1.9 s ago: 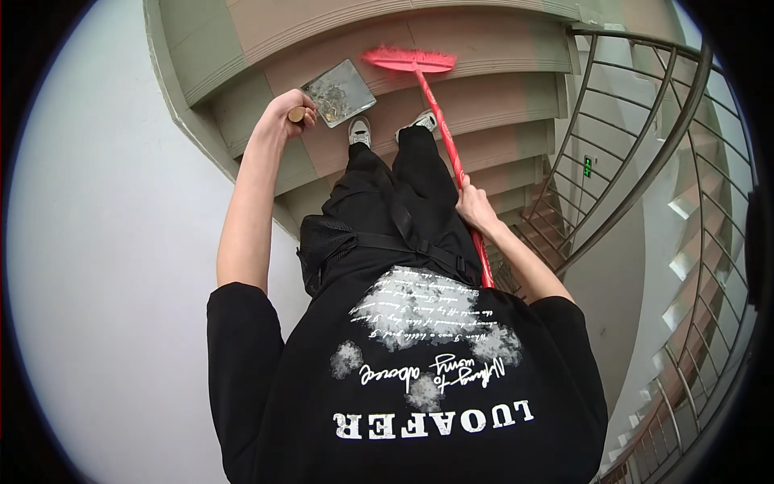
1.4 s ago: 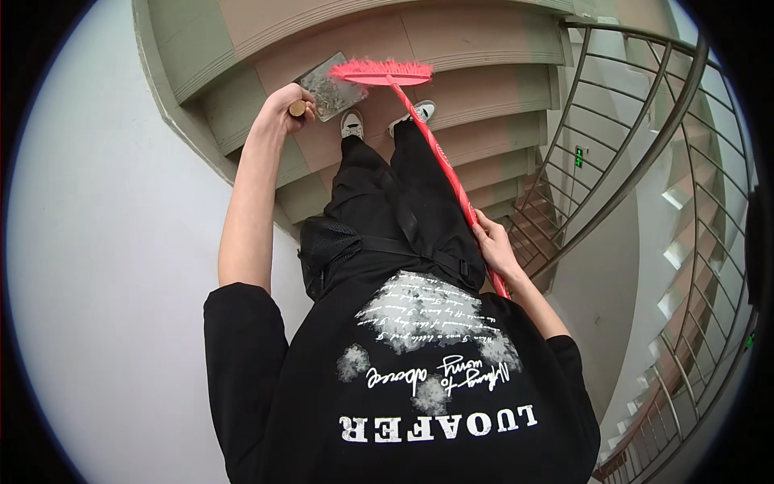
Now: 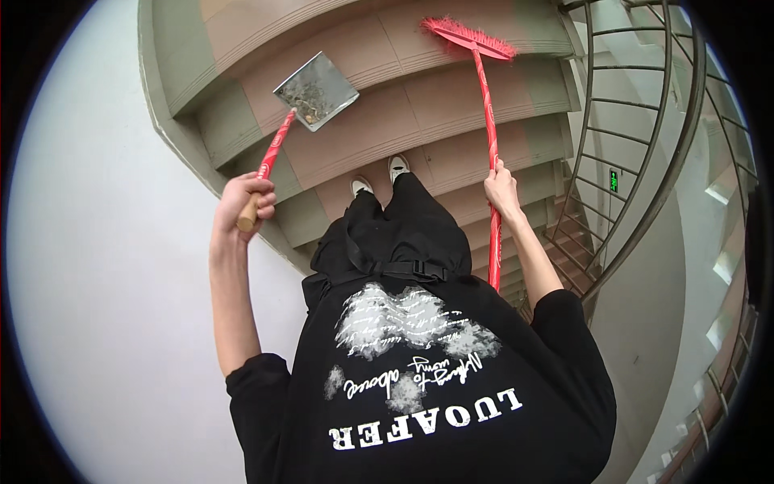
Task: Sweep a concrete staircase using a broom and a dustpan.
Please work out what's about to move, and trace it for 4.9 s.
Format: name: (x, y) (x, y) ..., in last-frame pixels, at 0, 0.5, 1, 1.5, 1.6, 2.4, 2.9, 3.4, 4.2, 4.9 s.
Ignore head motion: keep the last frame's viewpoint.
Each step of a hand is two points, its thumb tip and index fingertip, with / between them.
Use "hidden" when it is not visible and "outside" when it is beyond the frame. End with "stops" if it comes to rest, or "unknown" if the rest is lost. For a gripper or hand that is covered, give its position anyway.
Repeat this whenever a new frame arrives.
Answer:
red broom: (490, 119) (476, 139) (443, 157) (403, 118) (398, 133) (463, 246) (579, 126) (544, 130) (426, 172) (339, 211)
metal dustpan with long red handle: (313, 96) (363, 147) (316, 152) (316, 146) (309, 153) (318, 155) (354, 124) (350, 141) (300, 167) (275, 188)
left hand: (271, 186)/(269, 178) (316, 218)/(312, 212) (299, 208)/(297, 204) (319, 186)/(318, 180) (320, 181)/(318, 175) (291, 192)/(293, 190) (311, 189)/(314, 188) (295, 211)/(297, 212) (269, 176)/(269, 176) (274, 162)/(274, 162)
right hand: (494, 172)/(493, 169) (480, 182)/(477, 177) (465, 246)/(461, 240) (423, 162)/(424, 153) (425, 191)/(427, 177) (451, 278)/(449, 278) (556, 133)/(552, 134) (530, 141)/(527, 140) (415, 193)/(416, 195) (349, 223)/(353, 225)

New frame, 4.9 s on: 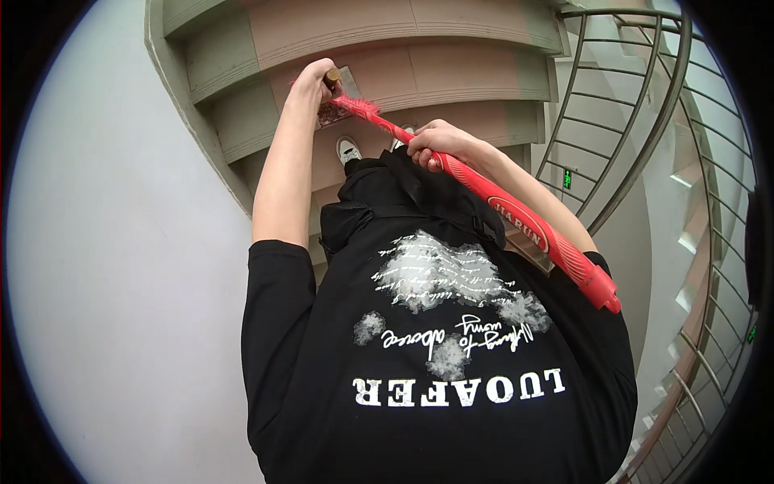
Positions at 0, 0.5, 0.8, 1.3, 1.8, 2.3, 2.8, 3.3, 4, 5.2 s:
red broom: (404, 136) (444, 128) (437, 104) outside outside outside (497, 66) (502, 114) (547, 75) (450, 102)
metal dustpan with long red handle: (335, 111) (358, 106) (381, 91) (449, 18) (418, 28) (389, 22) (382, 54) (393, 53) (387, 31) (352, 66)
left hand: (336, 85)/(336, 85) (336, 112)/(336, 111) (356, 150)/(355, 149) (399, 120)/(398, 111) (360, 139)/(362, 126) (349, 161)/(348, 141) (317, 180)/(320, 161) (317, 154)/(319, 142) (338, 88)/(337, 84) (345, 43)/(344, 40)
right hand: (413, 150)/(418, 152) (484, 166)/(474, 159) (458, 130)/(444, 121) outside (513, 34)/(505, 22) (475, 8)/outside (534, 130)/(528, 111) (521, 198)/(523, 183) (551, 137)/(556, 128) (485, 166)/(488, 153)

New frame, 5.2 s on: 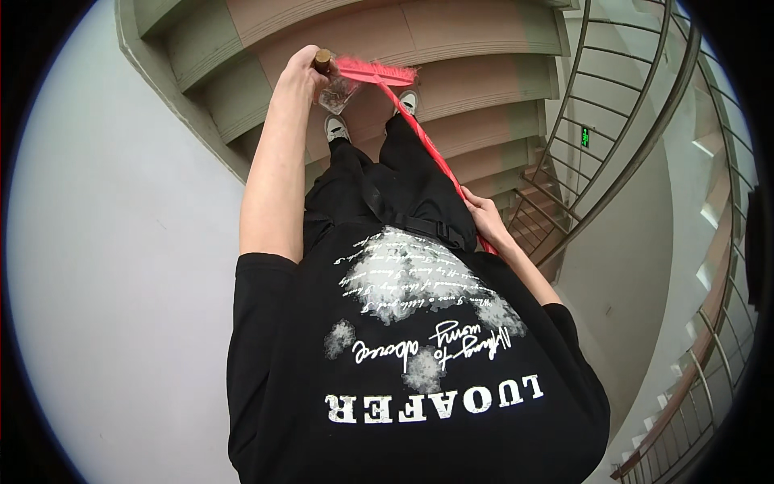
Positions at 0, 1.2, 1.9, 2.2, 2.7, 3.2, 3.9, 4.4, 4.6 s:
red broom: (426, 140) (495, 93) (418, 124) (476, 148) (595, 171) (559, 96) (559, 94) (550, 128) (548, 127)
metal dustpan with long red handle: (337, 94) (386, 76) (319, 77) (345, 72) (406, 73) (419, 80) (416, 97) (409, 98) (408, 97)
left hand: (336, 66)/(332, 62) (343, 143)/(341, 140) (322, 110)/(318, 111) (307, 128)/(306, 127) (359, 136)/(356, 135) (378, 171)/(376, 170) (368, 187)/(372, 185) (342, 173)/(346, 171) (336, 181)/(341, 179)
right hand: (465, 200)/(461, 187) (498, 152)/(501, 138) (486, 222)/(483, 185) (494, 238)/(486, 223) (583, 178)/(583, 178) (565, 97)/(559, 98) (553, 83)/(550, 86) (532, 135)/(534, 137) (534, 133)/(530, 133)

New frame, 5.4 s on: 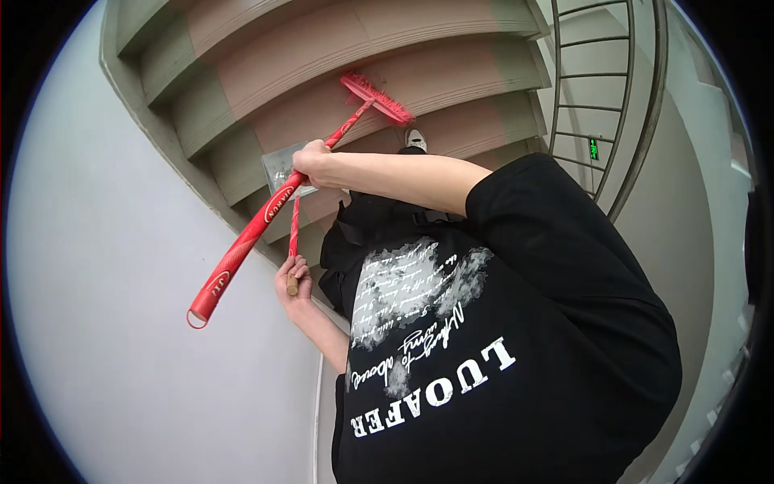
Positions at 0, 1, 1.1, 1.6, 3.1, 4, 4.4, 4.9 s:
red broom: (331, 140) (321, 172) (317, 173) (266, 108) (420, 132) (350, 132) (373, 208) (375, 153)
metal dustpan with long red handle: (283, 173) (271, 253) (270, 252) (267, 211) (340, 171) (279, 198) (283, 226) (281, 197)
left hand: (292, 261)/(290, 260) (292, 295)/(288, 296) (292, 295)/(289, 296) (295, 289)/(292, 286) (340, 256)/(336, 251) (312, 177)/(310, 178) (299, 193)/(296, 196) (301, 191)/(296, 195)
right hand: (302, 167)/(299, 165) (383, 181)/(378, 181) (366, 180)/(352, 171) (293, 106)/(293, 103) (462, 162)/(456, 163) (395, 151)/(390, 158) (458, 223)/(450, 227) (448, 188)/(437, 184)

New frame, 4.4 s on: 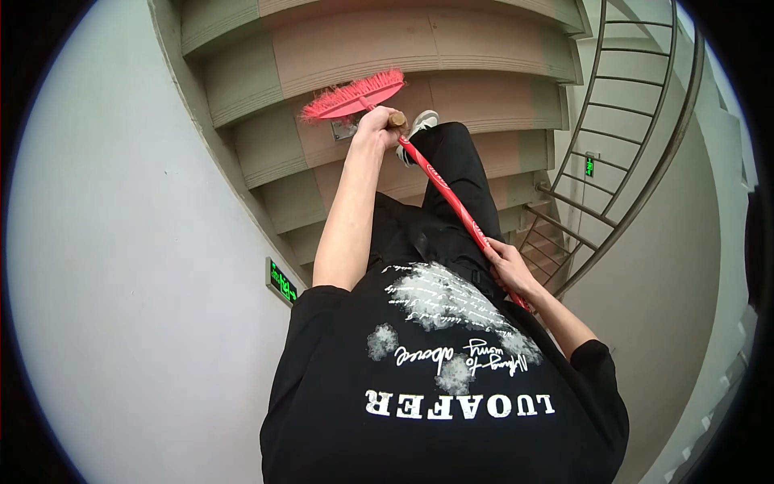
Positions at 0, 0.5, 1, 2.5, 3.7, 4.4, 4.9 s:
red broom: (433, 174) (475, 134) (479, 140) (536, 99) (414, 139) (510, 99) (546, 79)
metal dustpan with long red handle: (345, 125) (364, 101) (383, 91) (364, 131) (381, 135) (315, 159) (343, 139)
left hand: (382, 111)/(377, 111) (385, 110)/(378, 110) (388, 113)/(379, 109) (315, 249)/(323, 247) (384, 271)/(385, 265) (309, 214)/(309, 211) (324, 207)/(328, 201)
right hand: (488, 247)/(478, 244) (508, 214)/(500, 203) (492, 192)/(487, 194) (529, 94)/(524, 93) (393, 140)/(392, 141) (535, 99)/(538, 101) (541, 76)/(541, 73)

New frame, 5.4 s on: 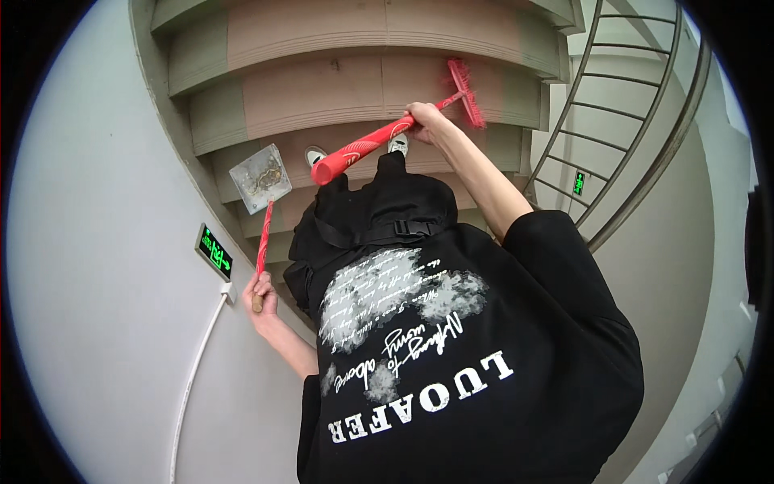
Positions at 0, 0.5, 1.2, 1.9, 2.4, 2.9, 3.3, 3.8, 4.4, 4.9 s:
red broom: (423, 114) (240, 92) (277, 48) (273, 106) (313, 94) (413, 127) (414, 127) (438, 94) (421, 65) (387, 186)
metal dustpan with long red handle: (261, 181) (245, 185) (251, 260) (247, 220) (261, 229) (256, 197) (267, 149) (325, 126) (294, 89) (252, 175)
left hand: (258, 273)/(261, 268) (264, 292)/(265, 290) (280, 304)/(279, 303) (282, 297)/(280, 295) (291, 318)/(288, 313) (273, 293)/(267, 289) (266, 277)/(260, 265) (298, 220)/(292, 216) (310, 133)/(300, 131) (280, 169)/(269, 165)
right hand: (426, 97)/(424, 96) (277, 65)/(273, 65) (282, 29)/(280, 26) (350, 106)/(327, 94) (366, 98)/(346, 89) (498, 181)/(487, 163) (481, 211)/(478, 190) (490, 182)/(487, 165) (459, 138)/(444, 130) (446, 277)/(438, 253)

